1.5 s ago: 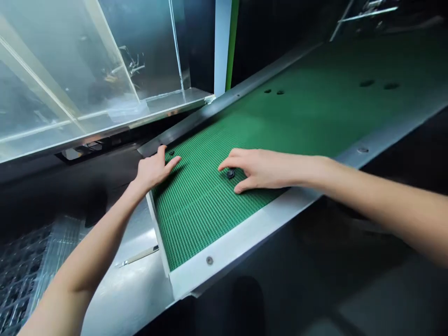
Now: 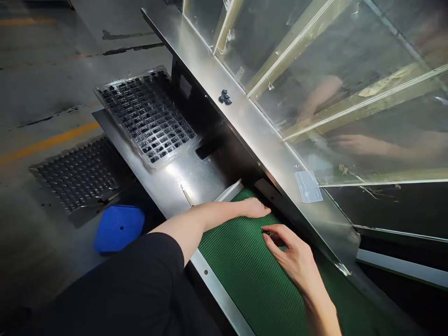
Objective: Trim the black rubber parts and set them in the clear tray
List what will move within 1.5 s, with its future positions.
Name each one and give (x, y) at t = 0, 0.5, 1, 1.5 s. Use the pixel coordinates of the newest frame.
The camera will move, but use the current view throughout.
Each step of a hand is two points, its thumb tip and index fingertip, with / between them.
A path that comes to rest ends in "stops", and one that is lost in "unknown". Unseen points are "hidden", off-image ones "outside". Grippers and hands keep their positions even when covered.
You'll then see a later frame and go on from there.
black rubber part: (274, 238) (273, 250) (208, 184) (203, 184)
left hand: (264, 215)/(261, 214) (240, 194)/(240, 194) (110, 237)/(113, 239) (122, 185)/(122, 188)
right hand: (264, 235)/(261, 232) (264, 249)/(259, 241) (204, 184)/(205, 184) (197, 182)/(202, 182)

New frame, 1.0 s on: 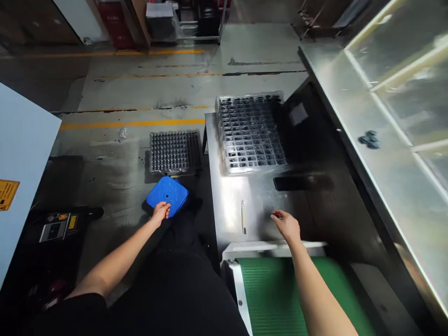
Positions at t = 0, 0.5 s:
black rubber part: (279, 217) (268, 213)
left hand: (174, 201)/(173, 204) (192, 169)/(190, 171)
right hand: (273, 214)/(273, 215) (263, 207)/(267, 211)

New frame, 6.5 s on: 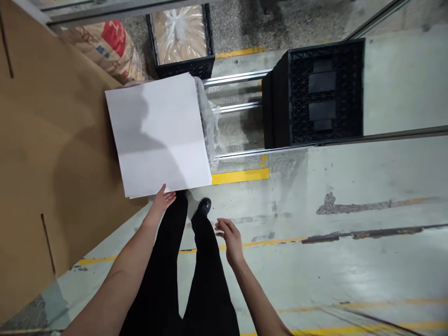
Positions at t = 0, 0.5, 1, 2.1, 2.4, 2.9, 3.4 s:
stack of white paper sheets: (159, 136) (156, 133) (151, 125) (149, 125) (148, 123) (143, 125) (136, 124)
empty clear plastic tray: hidden hidden hidden (202, 144) (202, 144) (190, 143) (185, 143)
left hand: (165, 183)/(168, 186) (163, 185)/(164, 183) (157, 179)/(161, 176) (149, 180)/(151, 177) (143, 178)/(143, 172) (122, 172)/(117, 163) (110, 170)/(101, 157)
right hand: (220, 217)/(218, 218) (203, 176)/(206, 176) (184, 175)/(188, 173) (179, 175)/(181, 175) (179, 170)/(175, 174) (197, 164)/(205, 160) (198, 160)/(203, 157)

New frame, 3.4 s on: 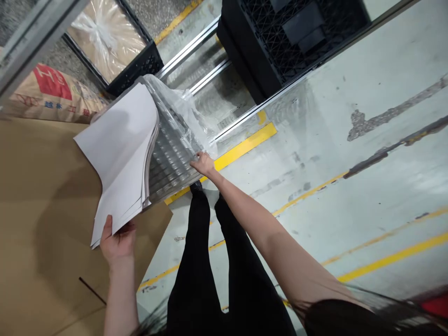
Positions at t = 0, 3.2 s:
empty clear plastic tray: (170, 152) outside
left hand: (113, 217)/(102, 209) outside
right hand: (191, 161)/(196, 155) outside

